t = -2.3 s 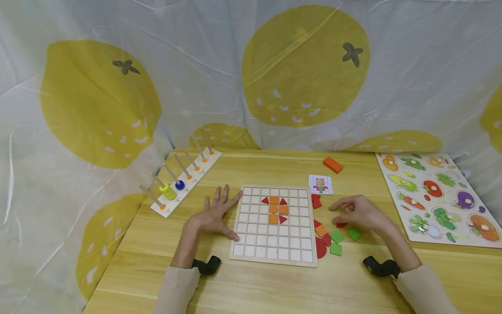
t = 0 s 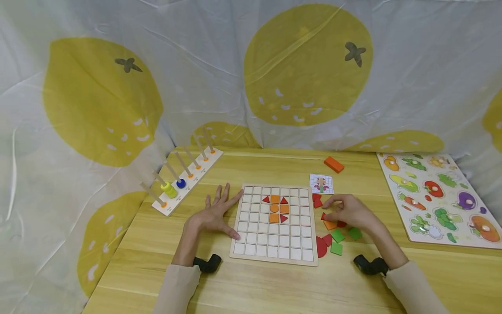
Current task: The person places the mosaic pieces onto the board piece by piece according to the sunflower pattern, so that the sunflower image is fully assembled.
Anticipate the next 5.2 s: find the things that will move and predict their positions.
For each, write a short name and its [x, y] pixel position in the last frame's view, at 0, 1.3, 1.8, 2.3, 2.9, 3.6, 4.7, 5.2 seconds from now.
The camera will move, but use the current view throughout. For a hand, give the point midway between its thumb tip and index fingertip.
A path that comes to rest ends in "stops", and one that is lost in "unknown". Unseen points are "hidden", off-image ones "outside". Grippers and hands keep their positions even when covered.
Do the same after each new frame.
red triangle tile: [324, 216] [328, 214] [309, 211] [263, 216] stops
right hand: [319, 215] [324, 215] [305, 213] [260, 220] [259, 220] [264, 216] [330, 225] [327, 221]

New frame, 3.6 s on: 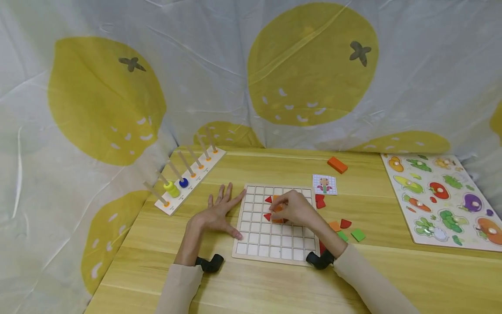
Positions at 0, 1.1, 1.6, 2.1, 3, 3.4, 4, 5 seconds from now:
orange square tile: [335, 226] [335, 226] [333, 228] [331, 221] [331, 213] [331, 214] [325, 214] [269, 208]
green square tile: [342, 236] [342, 236] [342, 236] [338, 231] [337, 223] stops
right hand: [267, 216] [333, 225] [330, 222] [329, 222] [328, 214] [325, 218] [322, 218] [265, 210]

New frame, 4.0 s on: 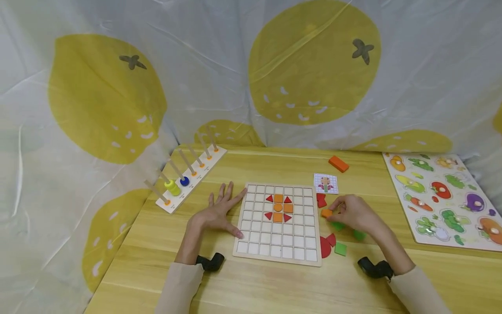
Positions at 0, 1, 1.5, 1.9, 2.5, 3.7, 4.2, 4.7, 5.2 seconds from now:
orange square tile: [326, 213] [270, 207] stops
green square tile: [338, 226] [338, 226] [338, 226] [338, 226] [338, 226] [334, 226] [333, 220] [285, 225] [286, 226]
right hand: [323, 217] [266, 209] [266, 207] [304, 204] [341, 217] [331, 227] [328, 223] [283, 228] [281, 228]

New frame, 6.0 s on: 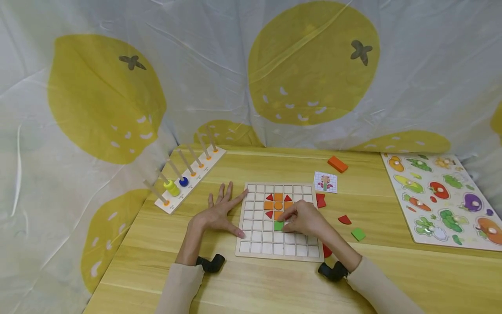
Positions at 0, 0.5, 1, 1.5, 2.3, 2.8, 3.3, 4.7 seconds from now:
green square tile: [358, 234] [357, 233] [357, 232] [353, 233] [309, 229] [281, 236] stops
right hand: [275, 228] [296, 222] [344, 232] [348, 235] [308, 232] [279, 240] [274, 240] [336, 222]

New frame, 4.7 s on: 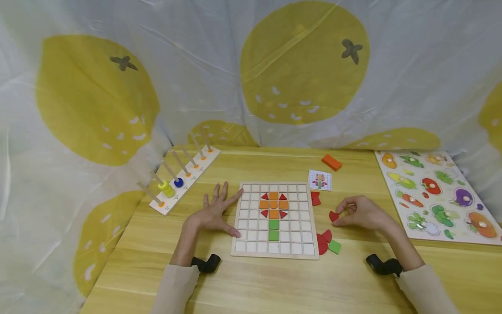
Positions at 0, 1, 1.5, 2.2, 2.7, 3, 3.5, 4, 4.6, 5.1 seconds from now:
red quarter-circle tile: [333, 216] [292, 222] [285, 226] stops
red quarter-circle tile: [316, 201] [316, 201] [316, 201] [316, 201] [316, 201] [316, 201] [316, 201] [316, 201] [319, 205] [323, 210]
right hand: [331, 219] [290, 224] [281, 228] [281, 227] [282, 227] [300, 222] [322, 233] [322, 215] [317, 207] [316, 213]

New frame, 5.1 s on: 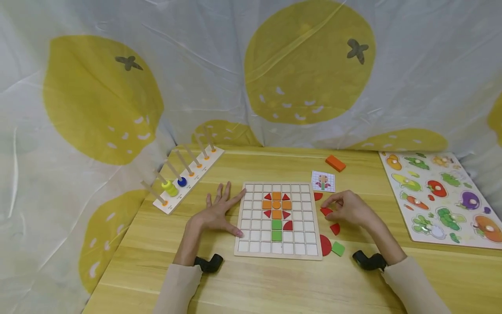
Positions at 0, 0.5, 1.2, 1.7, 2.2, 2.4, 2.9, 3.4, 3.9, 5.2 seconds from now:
red quarter-circle tile: [325, 211] [302, 224] [297, 226] stops
red quarter-circle tile: [318, 195] [318, 195] [318, 195] [318, 195] [318, 196] [321, 204] [325, 212] [324, 217] [325, 214] [289, 236]
right hand: [319, 214] [297, 226] [293, 228] [309, 211] [314, 200] [316, 206] [319, 214] [316, 218] [320, 216] [284, 239]

